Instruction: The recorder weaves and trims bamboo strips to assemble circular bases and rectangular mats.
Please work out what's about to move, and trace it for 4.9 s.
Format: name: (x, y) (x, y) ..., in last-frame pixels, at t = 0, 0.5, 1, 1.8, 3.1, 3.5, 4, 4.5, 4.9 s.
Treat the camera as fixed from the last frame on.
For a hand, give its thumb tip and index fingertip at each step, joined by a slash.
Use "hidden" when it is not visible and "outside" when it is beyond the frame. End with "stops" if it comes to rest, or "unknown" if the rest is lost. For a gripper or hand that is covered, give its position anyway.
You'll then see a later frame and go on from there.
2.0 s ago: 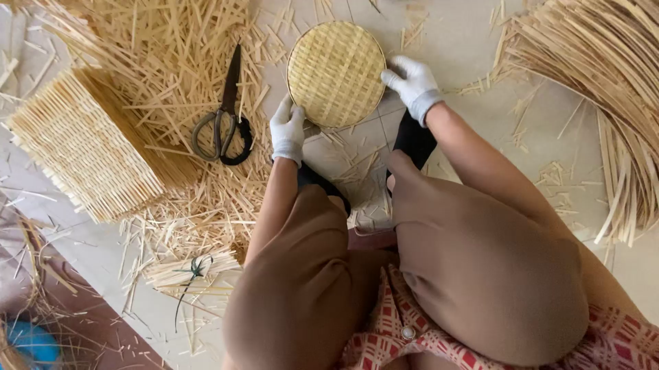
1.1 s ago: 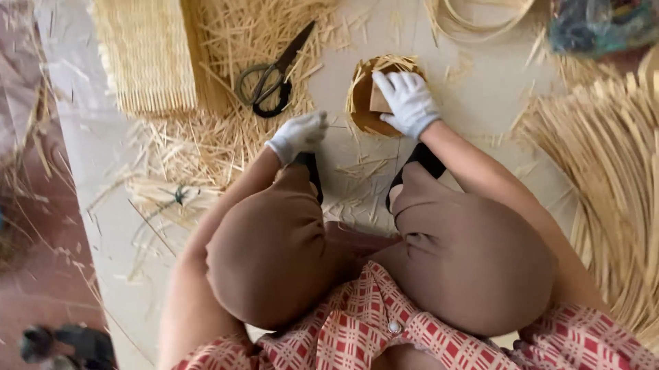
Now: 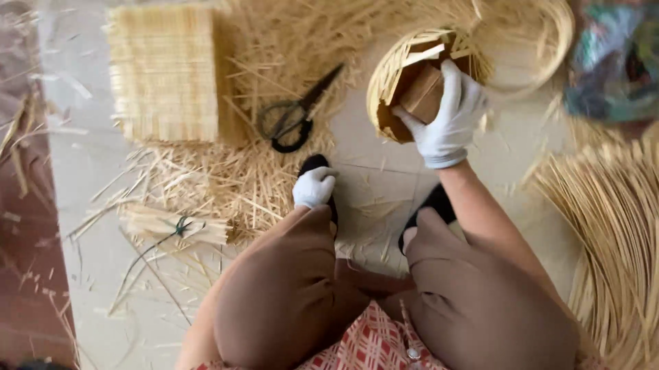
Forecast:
round woven bamboo tray: (412, 68) (412, 108) (412, 108) (420, 111) (425, 101) (434, 98) (422, 106) (420, 115) (414, 117)
wooden disc mold with block handle: (426, 90) (411, 114) (411, 114) (402, 102) (421, 88) (410, 94) (403, 98) (402, 108) (409, 102)
large black scissors: (299, 109) (299, 109) (291, 121) (358, 147) (361, 152) (361, 152) (369, 150) (366, 157) (366, 155)
left hand: (331, 180)/(334, 176) (296, 143)/(290, 126) (289, 142)/(278, 140) (347, 154)/(342, 140) (354, 159)/(347, 156) (353, 156)/(348, 156) (360, 157)/(353, 150) (362, 163)/(352, 158) (356, 160)/(349, 154)
right hand: (391, 119)/(439, 74) (430, 147)/(441, 114) (449, 145)/(436, 132) (415, 126)/(416, 102) (415, 126)/(459, 67) (408, 115)/(471, 51) (413, 120)/(440, 82) (415, 129)/(438, 91) (415, 129)/(438, 82)

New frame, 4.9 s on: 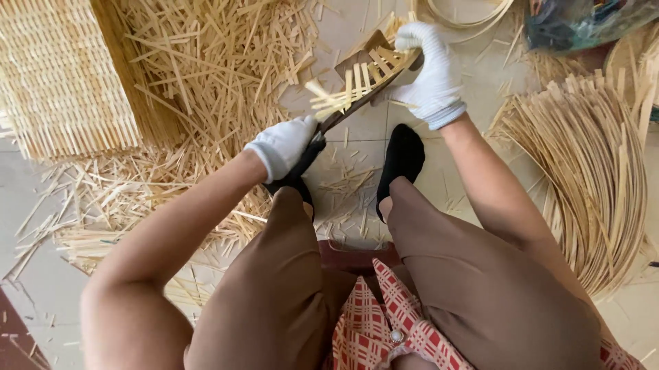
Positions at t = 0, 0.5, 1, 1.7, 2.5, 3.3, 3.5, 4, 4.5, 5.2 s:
round woven bamboo tray: (373, 78) (389, 71) (388, 65) (389, 69) (382, 77) (377, 95) (384, 94) (391, 91) (392, 86) (388, 80)
wooden disc mold with block handle: (364, 62) (369, 61) (361, 60) (371, 55) (364, 63) (367, 78) (374, 74) (370, 73) (366, 74) (365, 68)
large black scissors: (323, 127) (317, 130) (308, 127) (300, 123) (319, 124) (319, 136) (320, 139) (322, 137) (317, 137) (316, 132)
left hand: (313, 140)/(304, 132) (313, 140)/(303, 142) (304, 141)/(291, 139) (295, 141)/(285, 134) (312, 143)/(302, 125) (314, 154)/(301, 145) (316, 154)/(303, 145) (315, 152)/(305, 144) (313, 154)/(297, 144) (310, 149)/(296, 144)
right hand: (376, 93)/(398, 33) (378, 97)/(395, 43) (382, 89)/(426, 10) (387, 89)/(405, 30) (378, 95)/(400, 57) (384, 98)/(400, 67) (392, 88)/(409, 69) (378, 106)/(407, 52) (367, 107)/(398, 41) (377, 91)/(396, 54)

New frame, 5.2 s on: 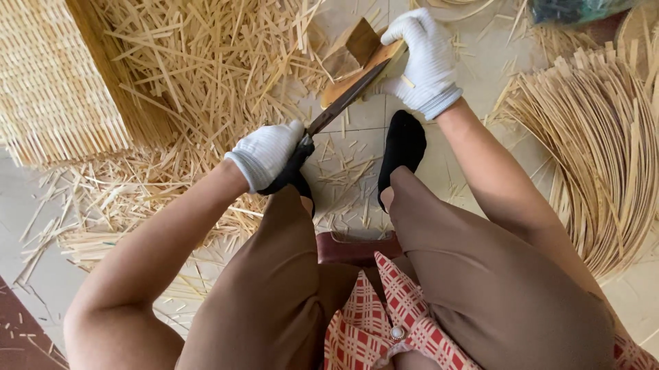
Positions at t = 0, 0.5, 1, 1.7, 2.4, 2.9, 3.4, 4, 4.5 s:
round woven bamboo tray: (383, 70) (405, 82) (396, 61) (362, 89) (361, 91) (360, 96) (360, 100) (361, 104) (360, 94)
wooden disc mold with block handle: (358, 60) (407, 69) (397, 60) (366, 98) (363, 100) (361, 103) (367, 95) (369, 69) outside
large black scissors: (311, 129) (278, 150) (256, 58) stops
left hand: (306, 147)/(292, 142) (263, 153)/(262, 153) (260, 88)/(232, 74) (344, 61)/(345, 66) (339, 52)/(343, 59) (349, 64)/(343, 55) (376, 121)/(388, 105) (379, 96)/(386, 78) (332, 51)/(333, 45)
right hand: (373, 83)/(389, 42) (444, 64)/(443, 38) (421, 84)/(410, 62) (380, 63)/(376, 56) (371, 49)/(380, 67) (372, 52)/(367, 59) (374, 58)/(373, 56) (374, 56)/(372, 54) (363, 49)/(363, 49)

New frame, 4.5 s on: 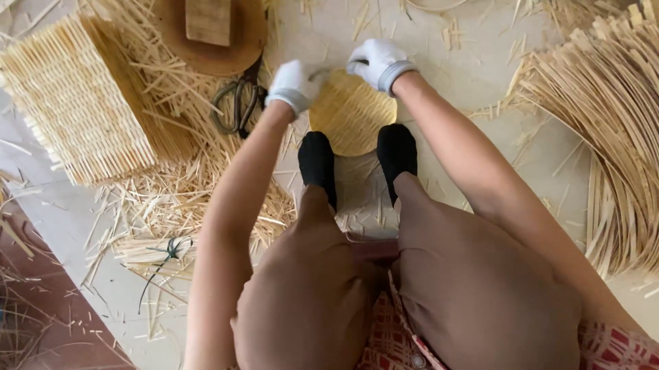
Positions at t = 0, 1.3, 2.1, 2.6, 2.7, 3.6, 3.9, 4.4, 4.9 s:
round woven bamboo tray: (352, 111) (346, 98) (351, 116) (351, 97) (349, 93) (355, 91) (352, 90) (354, 89) (358, 89)
left hand: (319, 76)/(322, 69) (311, 68)/(310, 68) (313, 74)/(310, 72) (320, 71)/(318, 69) (318, 71)/(316, 68) (312, 90)/(307, 84) (311, 89)/(305, 88) (313, 87)/(307, 83) (319, 81)/(316, 69)
right hand: (347, 69)/(349, 69) (389, 66)/(391, 61) (382, 80)/(382, 76) (365, 62)/(367, 57) (371, 59)/(377, 55) (480, 63)/(490, 51) (611, 108)/(628, 96) (621, 128)/(628, 117) (611, 76)/(612, 63)

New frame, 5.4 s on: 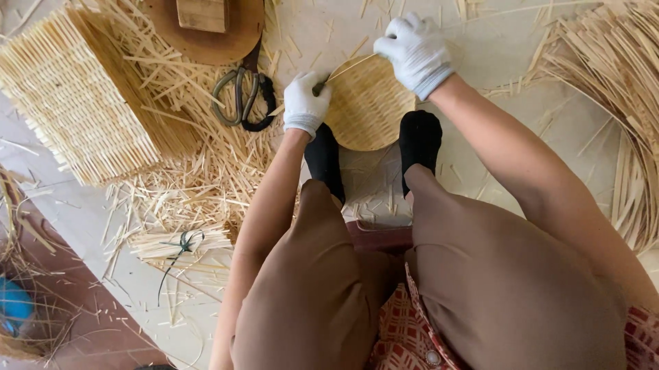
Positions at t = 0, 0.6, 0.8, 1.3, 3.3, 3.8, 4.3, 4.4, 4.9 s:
long thin bamboo strip: (373, 57) (369, 56) (371, 61) (366, 63) (408, 74) (407, 74) (402, 75) (399, 74) (389, 80)
small dark metal clip: hidden hidden hidden hidden hidden outside (419, 31) (398, 39) (364, 67)
left hand: (328, 85)/(326, 74) (329, 91)/(330, 72) (339, 82)/(336, 76) (338, 74)/(332, 70) (339, 78)/(338, 72) stops
right hand: (388, 50)/(386, 55) (382, 50)/(382, 54) (380, 56)/(381, 58) (369, 65)/(370, 60) unknown

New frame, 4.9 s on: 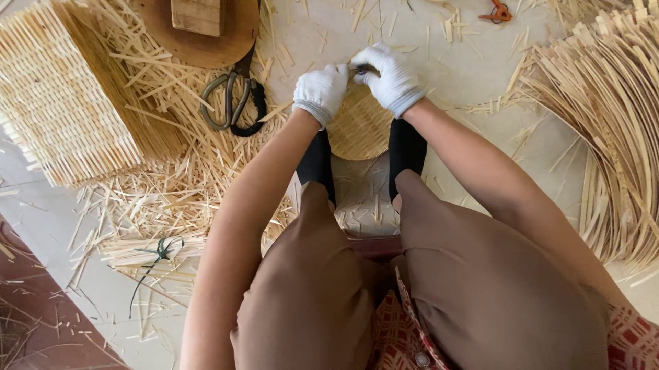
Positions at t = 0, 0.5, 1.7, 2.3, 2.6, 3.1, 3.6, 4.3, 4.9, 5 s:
round woven bamboo tray: (358, 115) (379, 89) (364, 111) (363, 106) (367, 107) (364, 106) (363, 97) (360, 105) stops
long thin bamboo strip: (385, 84) (353, 52) (360, 68) (361, 62) (359, 63) (359, 60) (361, 50) (354, 62) (369, 59) (361, 57)
small dark metal clip: (362, 70) (336, 147) (336, 147) (336, 147) (336, 147) (336, 147) hidden hidden hidden hidden
left hand: (337, 83)/(337, 74) (315, 80)/(309, 83) (332, 91)/(327, 79) (341, 73)/(348, 63) (321, 104)/(314, 97) (319, 106)/(325, 65) (335, 66)/(342, 53) (325, 107)/(327, 67) (342, 68)/(350, 56) (332, 73)/(335, 63)
right hand: (360, 78)/(356, 61) (361, 39)/(351, 44) (372, 73)/(372, 63) (372, 62)/(372, 51) (377, 55)/(385, 48) (374, 66)/(377, 59) (373, 49)/(381, 41) (380, 64)/(377, 55) (379, 60)/(386, 48) (376, 60)/(381, 53)

